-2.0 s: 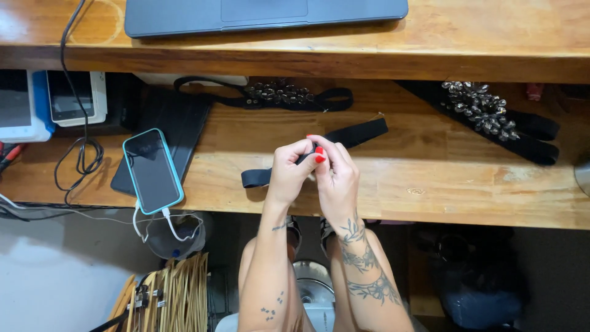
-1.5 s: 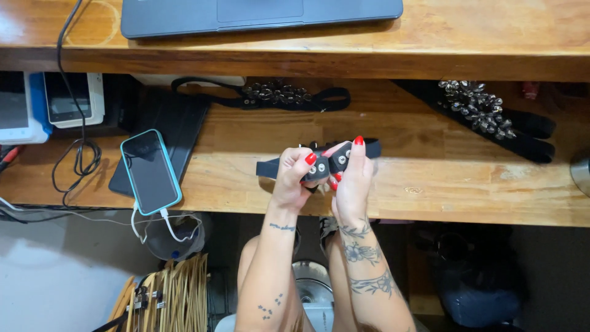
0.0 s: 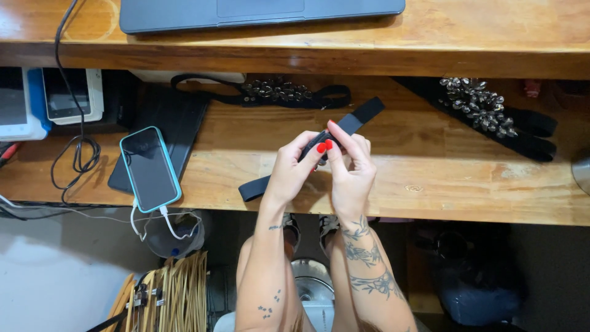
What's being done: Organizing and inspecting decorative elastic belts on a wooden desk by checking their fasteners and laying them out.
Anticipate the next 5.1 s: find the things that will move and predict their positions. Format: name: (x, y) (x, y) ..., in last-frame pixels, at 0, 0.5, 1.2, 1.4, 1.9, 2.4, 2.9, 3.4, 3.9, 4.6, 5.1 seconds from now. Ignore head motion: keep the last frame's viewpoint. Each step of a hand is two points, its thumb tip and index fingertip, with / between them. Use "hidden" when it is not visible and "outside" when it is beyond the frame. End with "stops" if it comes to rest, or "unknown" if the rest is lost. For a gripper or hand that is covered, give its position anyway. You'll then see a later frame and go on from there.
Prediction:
black elastic belt with clear crystal flowers: (314, 150) (320, 148) (322, 148) (320, 148) (322, 147) (327, 144) (324, 146) (324, 146) (325, 146) (328, 146) (324, 158)
left hand: (326, 143)/(332, 138) (331, 146)/(338, 135) (338, 149)/(339, 135) (336, 149)/(336, 139) (331, 144)/(330, 149) (326, 136)/(332, 142) (336, 142)/(343, 135) (337, 143)/(344, 140) (339, 141)/(343, 146) (343, 147)/(342, 149) (339, 160)/(337, 166)
right hand: (328, 144)/(333, 123) (339, 139)/(341, 125) (346, 136)/(359, 119) (344, 136)/(358, 117) (340, 136)/(343, 125) (356, 136)/(366, 119) (345, 137)/(353, 123) (345, 138)/(355, 126) (347, 138)/(370, 117) (353, 142)/(371, 134) (354, 151)/(364, 139)

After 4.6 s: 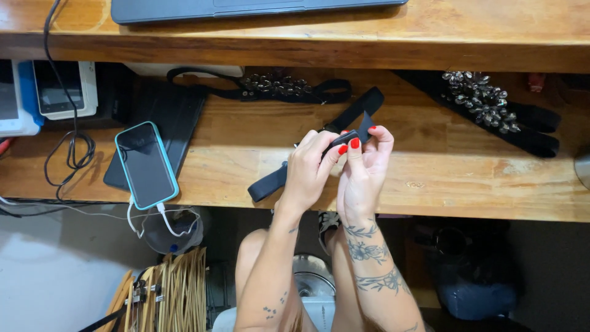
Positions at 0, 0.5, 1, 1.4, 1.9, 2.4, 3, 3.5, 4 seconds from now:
black elastic belt with clear crystal flowers: (328, 144) (324, 155) (320, 156) (318, 155) (320, 164) (225, 252) (468, 188) (467, 136) (476, 130)
left hand: (343, 145)/(343, 146) (339, 158)/(337, 164) (335, 157)/(331, 165) (336, 159)/(313, 171) (285, 237)/(281, 200) (218, 252)/(186, 278) (332, 109)/(319, 90) (392, 84)/(377, 74) (368, 97)/(380, 91)
right hand: (354, 139)/(372, 131) (355, 148)/(365, 136) (356, 147)/(337, 130) (360, 150)/(352, 122) (393, 136)/(400, 107) (271, 236)/(263, 254) (534, 236)/(513, 239) (523, 165)/(529, 155) (523, 163)/(530, 167)

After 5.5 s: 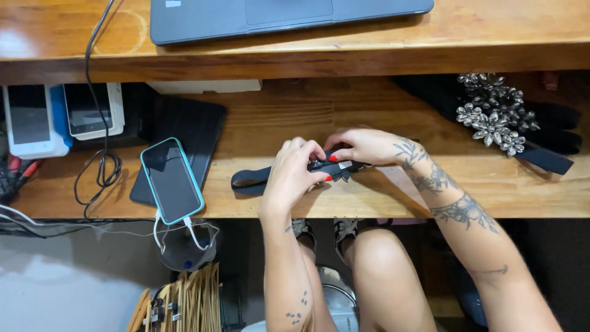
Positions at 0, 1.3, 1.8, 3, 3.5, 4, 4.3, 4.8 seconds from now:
black elastic belt with dark smoky crystals: (324, 170) (340, 161) (338, 155) (336, 154) (340, 156) (340, 156) (340, 158) (351, 152)
left hand: (327, 180)/(321, 161) (335, 147)/(336, 161) (310, 129)/(314, 151) (324, 135)/(329, 155) (344, 139)/(342, 165) (350, 149)/(340, 177) (353, 150)/(343, 176) (358, 141)/(361, 167)
right hand: (328, 156)/(323, 155) (356, 124)/(339, 129) (315, 145)/(318, 127) (339, 140)/(327, 118) (361, 134)/(339, 130) (380, 134)/(344, 141) (381, 134)/(350, 142) (394, 121)/(375, 117)

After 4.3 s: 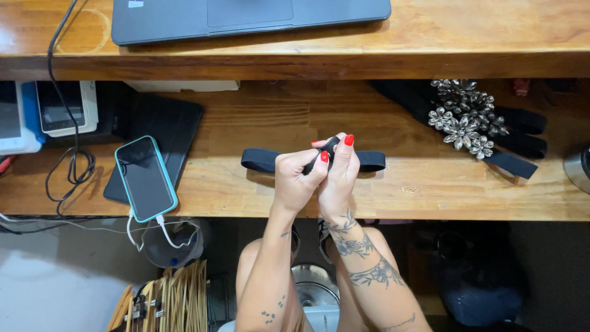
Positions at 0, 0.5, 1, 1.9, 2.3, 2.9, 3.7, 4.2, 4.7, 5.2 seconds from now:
black elastic belt with dark smoky crystals: (313, 160) (323, 155) (325, 156) (322, 163) (314, 164) (318, 163) (317, 156) (319, 151) (319, 150) (320, 156)
left hand: (324, 153)/(315, 179) (325, 145)/(329, 171) (329, 142)/(332, 136) (317, 135)/(322, 126) (300, 136)/(316, 132) (315, 136)/(319, 132) (314, 137)/(314, 137) (327, 144)/(317, 149) (324, 143)/(317, 148) (330, 149)/(315, 157)
right hand: (351, 138)/(322, 145) (364, 126)/(348, 121) (366, 124)/(357, 116) (344, 131)/(350, 121) (316, 136)/(319, 128) (324, 132)/(330, 122) (327, 132)/(318, 124) (336, 132)/(318, 128) (336, 133)/(317, 129) (359, 127)/(332, 122)

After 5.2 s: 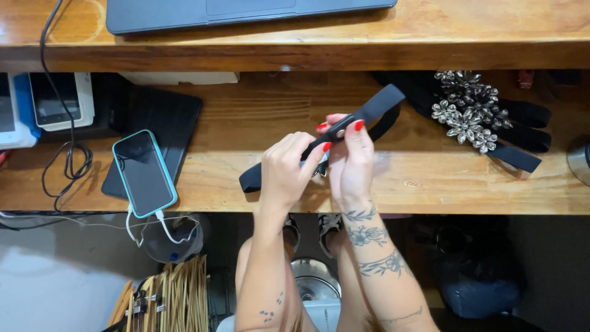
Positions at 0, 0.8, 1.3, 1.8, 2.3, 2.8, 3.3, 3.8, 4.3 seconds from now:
black elastic belt with dark smoky crystals: (319, 151) (305, 168) (211, 295) (305, 250) (447, 161) (457, 149) (462, 151) (436, 168) (335, 161)
left hand: (329, 145)/(314, 152) (289, 205)/(301, 224) unknown
right hand: (360, 122)/(332, 117) (315, 133)/(285, 140) (243, 289)/(224, 295) (344, 260)/(339, 256) (549, 181)/(558, 172) (521, 177)/(526, 170) (502, 186)/(506, 171) (464, 188)/(503, 144) (433, 131)/(451, 104)

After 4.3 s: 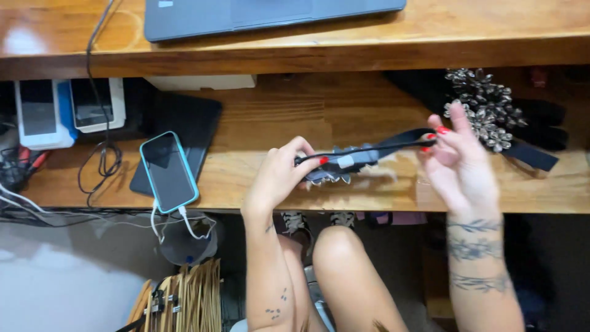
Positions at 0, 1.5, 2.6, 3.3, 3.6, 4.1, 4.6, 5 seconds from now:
black elastic belt with dark smoky crystals: (343, 164) (310, 157) (322, 152) (322, 151) (320, 154) (326, 151) (322, 157) (314, 158)
left hand: (321, 160)/(313, 161) (307, 133)/(311, 159) (309, 143)/(313, 164) (310, 139)/(301, 168) (316, 145)/(306, 173) (303, 137)/(313, 152) (304, 130)/(314, 134) (295, 127)/(311, 130)
right hand: (440, 135)/(458, 108) (324, 125)/(327, 125) (330, 125)/(304, 132) (310, 133)/(303, 149) (328, 132)/(301, 139) (355, 120)/(338, 117) (348, 131)/(356, 104) (318, 135)/(341, 112)

